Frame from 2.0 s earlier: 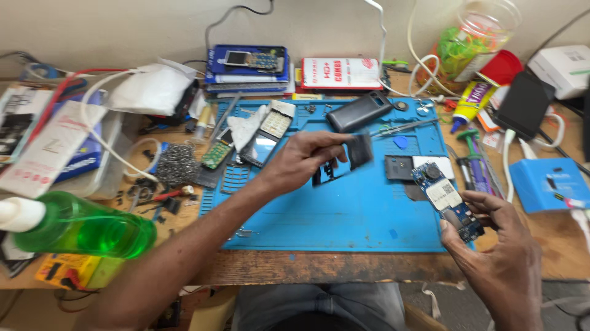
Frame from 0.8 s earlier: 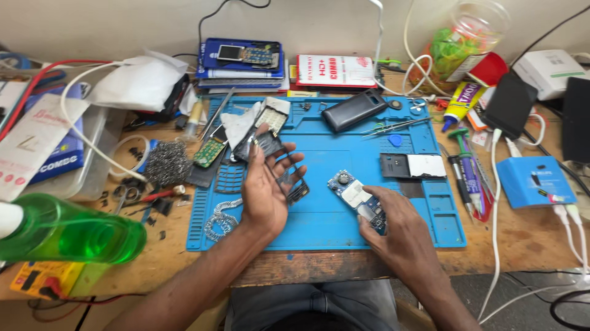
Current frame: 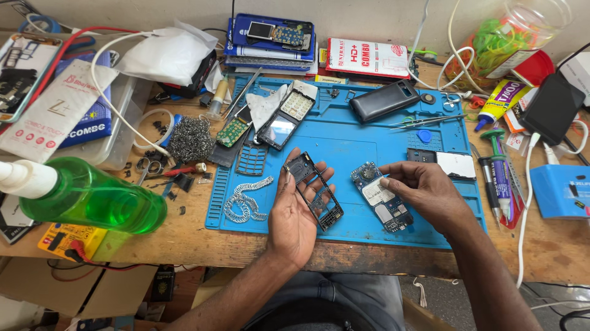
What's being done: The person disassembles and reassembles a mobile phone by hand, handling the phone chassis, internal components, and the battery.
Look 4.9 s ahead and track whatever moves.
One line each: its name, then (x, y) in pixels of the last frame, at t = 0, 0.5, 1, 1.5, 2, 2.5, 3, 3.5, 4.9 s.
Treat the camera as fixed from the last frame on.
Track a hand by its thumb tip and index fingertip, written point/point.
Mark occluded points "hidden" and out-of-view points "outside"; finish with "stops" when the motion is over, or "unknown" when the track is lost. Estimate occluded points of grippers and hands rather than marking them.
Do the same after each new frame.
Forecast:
black phone chassis frame: (313, 190) (323, 190) (315, 176) (316, 190) (319, 194) (313, 193) (329, 195) (334, 176) (320, 152)
phone circuit board with screen: (381, 198) (360, 182) (319, 174) (318, 188) (321, 192) (313, 193) (327, 194) (334, 176) (320, 152)
black and white phone battery: (455, 165) (455, 165) (455, 165) (455, 165) (455, 165) (455, 165) (455, 165) (455, 165) (504, 150)
left hand: (287, 176)/(301, 152) (303, 177)/(307, 154) (309, 180)/(311, 156) (286, 177)/(299, 151) (308, 181)/(312, 163) (269, 177)/(299, 147) (294, 177)/(309, 162) (336, 202)/(350, 182) (295, 157)/(323, 158)
right hand: (384, 183)/(381, 174) (364, 174)/(361, 158) (328, 186)/(327, 166) (328, 233)/(337, 186) (342, 217)/(340, 203) (328, 232)/(324, 213) (348, 222)/(344, 213) (353, 210)/(350, 209) (538, 147)/(524, 136)

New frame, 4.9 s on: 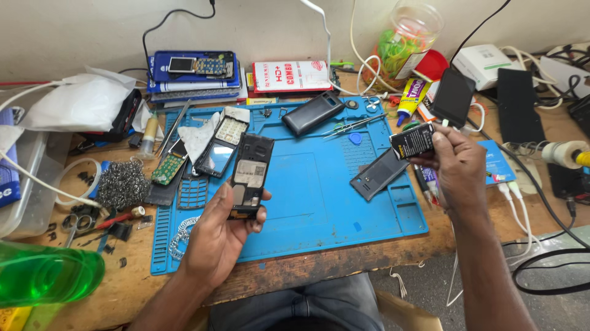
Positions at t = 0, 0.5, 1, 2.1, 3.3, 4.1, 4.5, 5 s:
black phone chassis frame: (250, 176) (291, 146) (283, 152) (286, 156) (290, 156) (290, 153) (287, 139) (286, 147)
phone circuit board with screen: (250, 176) (291, 146) (283, 152) (286, 156) hidden (290, 153) (287, 139) (286, 147)
black and white phone battery: (414, 141) (382, 150) (369, 157) (327, 156) (283, 166) hidden hidden hidden
left hand: (224, 185)/(255, 181) (265, 152)/(295, 150) (258, 159)/(289, 156) (262, 163)/(289, 156) (265, 165)/(292, 154) (288, 171)/(287, 164) (291, 155)/(288, 149) (289, 160)/(284, 152)
right hand: (435, 135)/(424, 127) (389, 162)/(398, 137) (367, 164)/(373, 149) (335, 161)/(339, 133) (286, 172)/(280, 157) (297, 178)/(295, 157) (302, 158)/(293, 146) (299, 164)/(293, 157)

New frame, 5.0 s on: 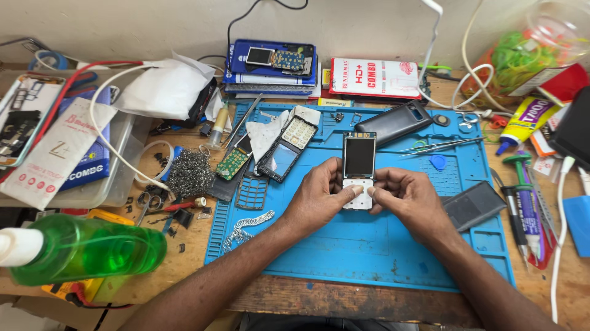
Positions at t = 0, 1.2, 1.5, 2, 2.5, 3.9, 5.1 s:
left hand: (361, 189)/(355, 176) (351, 184)/(350, 172) (354, 187)/(355, 177) (351, 187)/(349, 176) (351, 188)/(349, 178) (353, 187)/(349, 184) (295, 173)/(288, 136)
right hand: (370, 191)/(363, 180) (364, 191)/(355, 186) (364, 194)/(356, 189) (362, 192)/(356, 188) (363, 193)/(355, 188) (358, 196)/(354, 184) (359, 194)/(363, 200)

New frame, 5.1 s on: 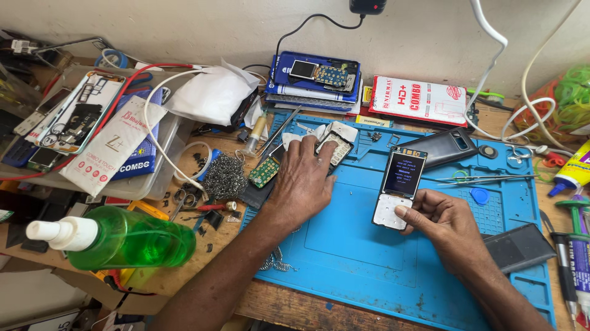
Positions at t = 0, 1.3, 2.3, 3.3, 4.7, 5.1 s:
phone front housing with keypad: (327, 152) (308, 148) stops
white tissue scrap: (297, 139) (348, 131) stops
left hand: (332, 181)/(330, 143) (393, 207)/(393, 195) (394, 206)/(385, 204) stops
right hand: (398, 212)/(402, 218) (404, 208)/(400, 204) (402, 211)/(400, 211) stops

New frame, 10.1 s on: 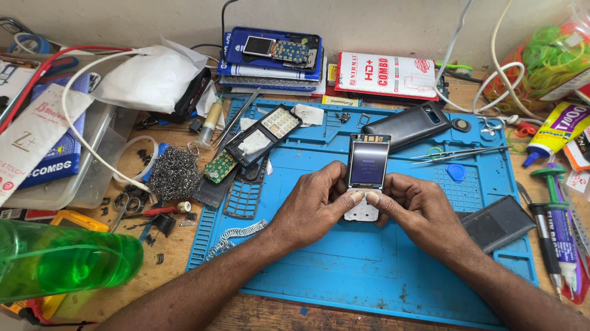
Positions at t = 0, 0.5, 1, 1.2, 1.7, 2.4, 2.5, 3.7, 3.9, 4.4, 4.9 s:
phone front housing with keypad: (265, 134) (265, 134) (265, 134) (265, 134) (264, 129) (281, 122) (281, 122) (265, 117) (263, 129) (266, 129) (262, 133)
left hand: (362, 194)/(354, 190) (364, 196)/(354, 191) (359, 196)/(346, 193) (357, 196)/(346, 187) (265, 145)/(261, 119) (249, 104)/(280, 110) (249, 103)/(280, 110) (260, 147)/(251, 93) (259, 156)/(250, 109) (253, 156)/(256, 106) (261, 162)/(249, 113)

